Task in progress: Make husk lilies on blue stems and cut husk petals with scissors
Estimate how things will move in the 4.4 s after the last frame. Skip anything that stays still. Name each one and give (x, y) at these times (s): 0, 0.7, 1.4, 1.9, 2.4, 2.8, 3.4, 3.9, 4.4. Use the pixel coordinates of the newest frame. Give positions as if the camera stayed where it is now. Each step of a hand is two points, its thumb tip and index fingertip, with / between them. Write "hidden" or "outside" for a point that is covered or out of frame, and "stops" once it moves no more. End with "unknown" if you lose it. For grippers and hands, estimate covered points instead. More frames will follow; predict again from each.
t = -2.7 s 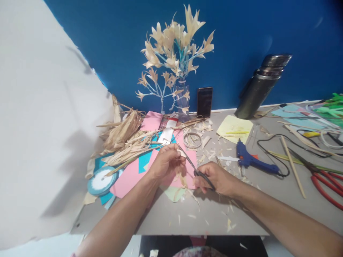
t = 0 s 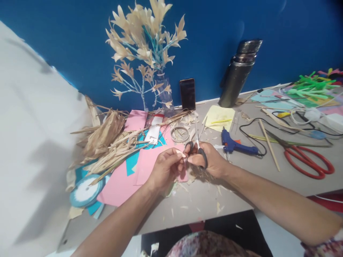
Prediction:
black-handled scissors: (196, 147) (198, 140) (196, 143) (204, 137) (203, 134) (203, 131) (208, 127) (190, 150) (190, 154)
small cut husk petal: (181, 153) (174, 149) (184, 115) hidden hidden hidden hidden hidden hidden
pale corn husk piece: hidden hidden (208, 176) (208, 176) (206, 165) (203, 153) (191, 153) (164, 136) (165, 144)
left hand: (186, 155)/(181, 159) (182, 151)/(176, 154) (186, 117)/(184, 118) (177, 121)/(176, 124) unknown
right hand: (185, 161)/(186, 153) (188, 152)/(188, 148) (190, 159)/(190, 155) (193, 147)/(196, 147) unknown

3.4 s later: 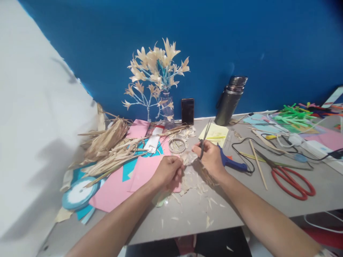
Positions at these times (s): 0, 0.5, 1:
black-handled scissors: (203, 141) (185, 161) (185, 165)
pale corn husk piece: (185, 161) (165, 143) (166, 150)
left hand: (184, 161)/(183, 170) (172, 149)/(171, 153) (171, 154)/(171, 157)
right hand: (191, 147)/(195, 149) (178, 168)/(185, 170) (177, 173)/(192, 175)

